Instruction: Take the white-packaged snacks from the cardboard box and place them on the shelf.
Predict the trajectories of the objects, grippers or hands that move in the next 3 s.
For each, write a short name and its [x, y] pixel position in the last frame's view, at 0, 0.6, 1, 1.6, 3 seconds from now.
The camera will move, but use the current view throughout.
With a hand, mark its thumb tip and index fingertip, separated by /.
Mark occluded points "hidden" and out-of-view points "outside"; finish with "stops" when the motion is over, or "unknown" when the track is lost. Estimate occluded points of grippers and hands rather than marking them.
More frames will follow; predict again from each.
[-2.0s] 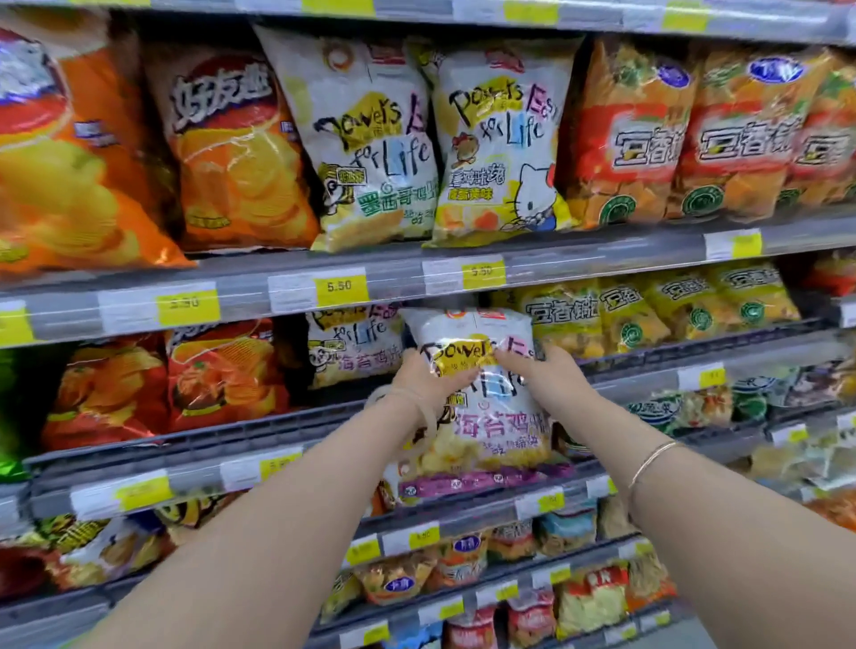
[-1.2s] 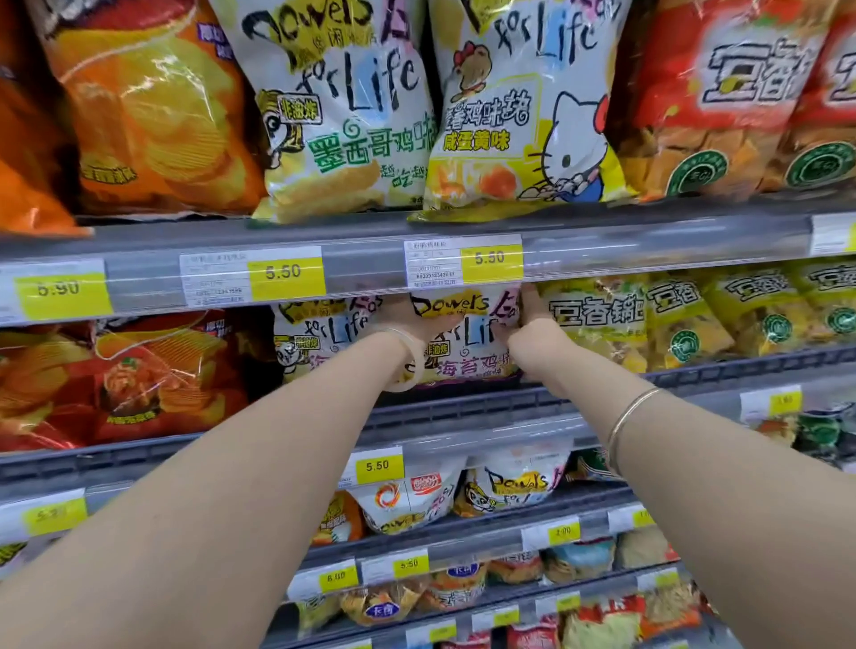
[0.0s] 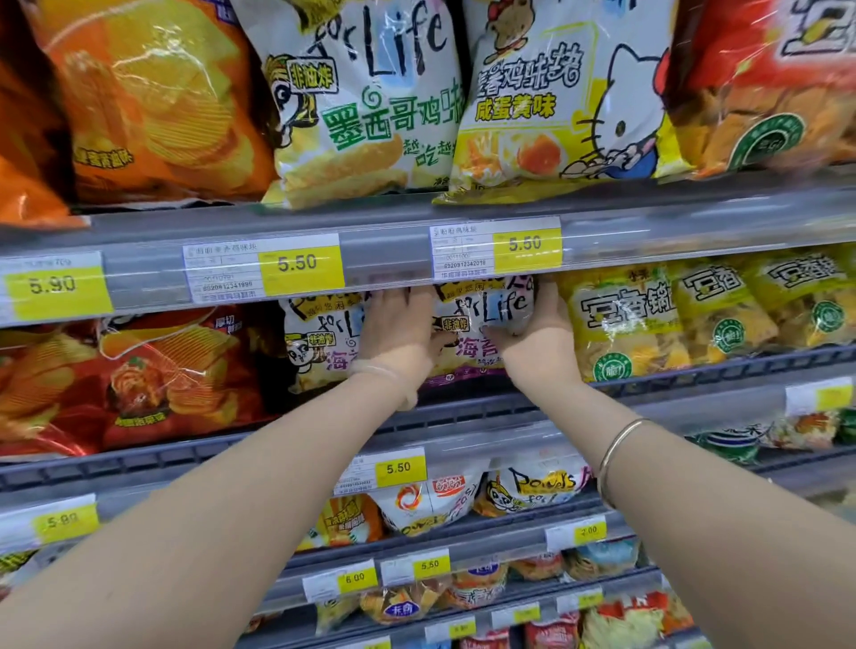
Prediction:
white and purple snack bag: [479, 328] [458, 327] [486, 315] stops
left hand: [456, 326]/[426, 282] [431, 370]/[422, 275] [276, 466]/[269, 426] outside outside
right hand: [484, 322]/[532, 275] [446, 356]/[482, 268] [331, 432]/[365, 413] outside outside

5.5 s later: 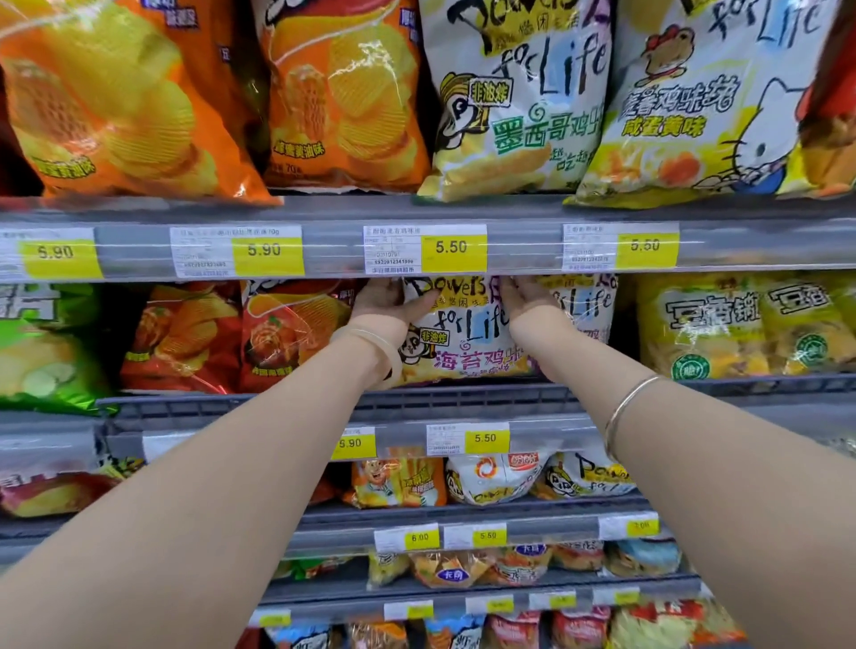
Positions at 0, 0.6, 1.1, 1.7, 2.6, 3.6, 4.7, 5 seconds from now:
white and blue snack bag: outside outside outside outside outside outside [522, 580] [666, 446]
left hand: [436, 288]/[412, 273] [438, 354]/[407, 308] [389, 372]/[369, 332] outside outside outside [529, 511]/[431, 390] [637, 372]/[530, 343]
right hand: [511, 277]/[505, 270] [480, 342]/[495, 337] [476, 339]/[520, 349] [112, 646]/[169, 625] outside outside [586, 472]/[589, 463] [708, 376]/[717, 393]

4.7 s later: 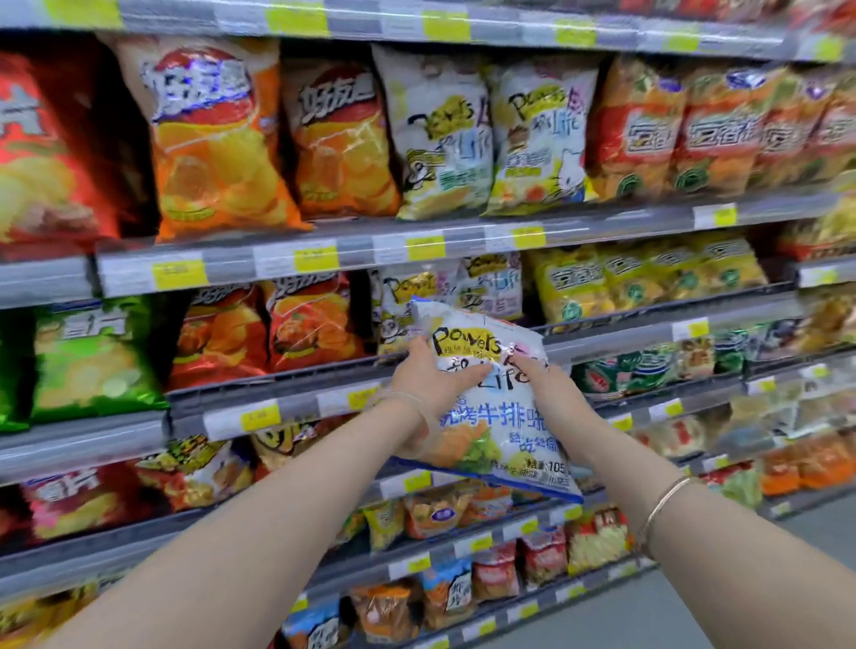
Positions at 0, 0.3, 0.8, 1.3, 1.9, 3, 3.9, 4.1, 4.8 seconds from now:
white and purple snack bag: [409, 297] [409, 297] [409, 297] [409, 297] [409, 297] [406, 315] [408, 314] [412, 312] [416, 306]
white and blue snack bag: [492, 399] [560, 333] [551, 292] [529, 286] [514, 292] [499, 297] [508, 291] stops
left hand: [489, 358]/[426, 326] [531, 300]/[474, 302] [523, 271]/[476, 272] [490, 270]/[480, 266] [473, 291]/[471, 285] [397, 276]/[347, 286] [397, 310]/[370, 292] [392, 311]/[363, 301] [457, 333]/[455, 281]
right hand: [514, 347]/[517, 358] [568, 301]/[579, 316] [544, 309]/[543, 279] [524, 289]/[531, 264] [514, 305]/[514, 283] [519, 277]/[554, 270] [421, 275]/[449, 287] [431, 270]/[449, 280] [491, 306]/[499, 258]

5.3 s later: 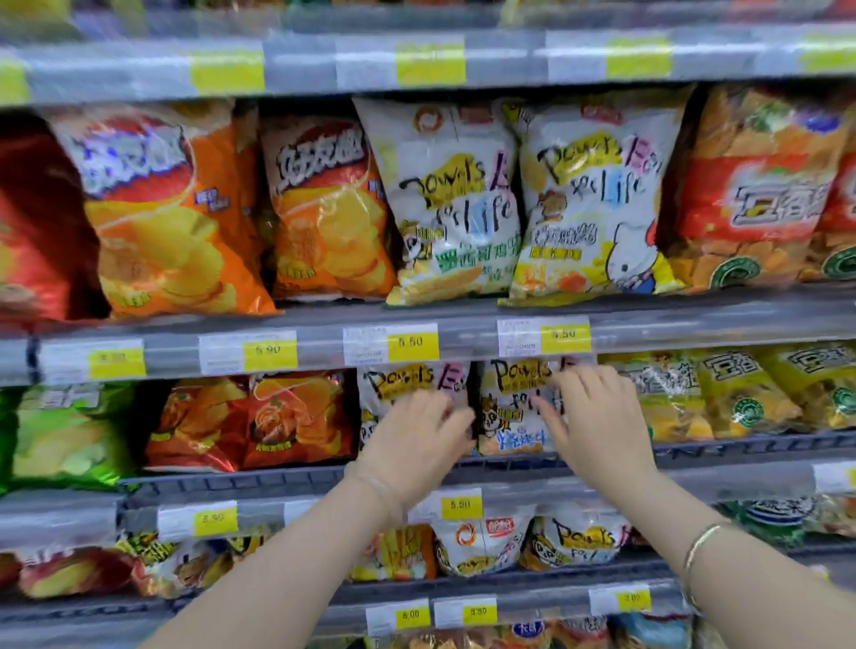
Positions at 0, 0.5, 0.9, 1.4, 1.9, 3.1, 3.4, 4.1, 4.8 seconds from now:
left hand: [468, 436]/[458, 412] [456, 256]/[402, 206] [429, 295]/[409, 199] [421, 300]/[398, 217] [210, 315]/[199, 233] outside outside outside outside
right hand: [535, 398]/[556, 399] [554, 259]/[581, 172] [534, 276]/[536, 187] [525, 277]/[534, 176] [298, 299]/[285, 185] outside outside outside outside

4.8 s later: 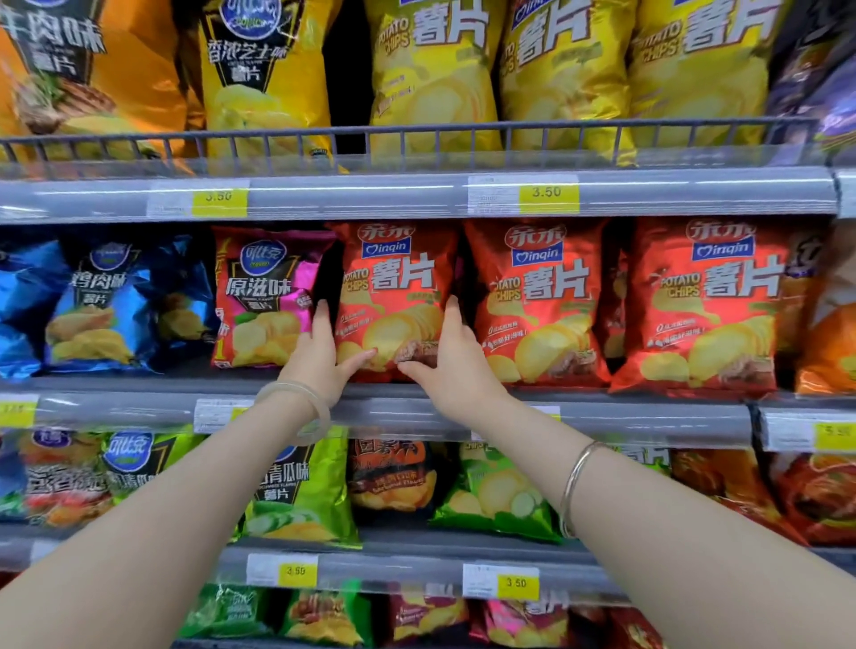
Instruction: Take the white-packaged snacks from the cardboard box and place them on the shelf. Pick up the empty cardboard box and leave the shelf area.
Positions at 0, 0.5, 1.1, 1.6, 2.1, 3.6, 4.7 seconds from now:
left hand: [372, 350]/[322, 296] [520, 333]/[472, 280] [629, 342]/[612, 296] [674, 379]/[657, 303] [747, 474]/[713, 432] outside outside
right hand: [397, 357]/[448, 288] [558, 316]/[602, 281] [721, 321]/[806, 294] [741, 351]/[785, 302] outside outside unknown

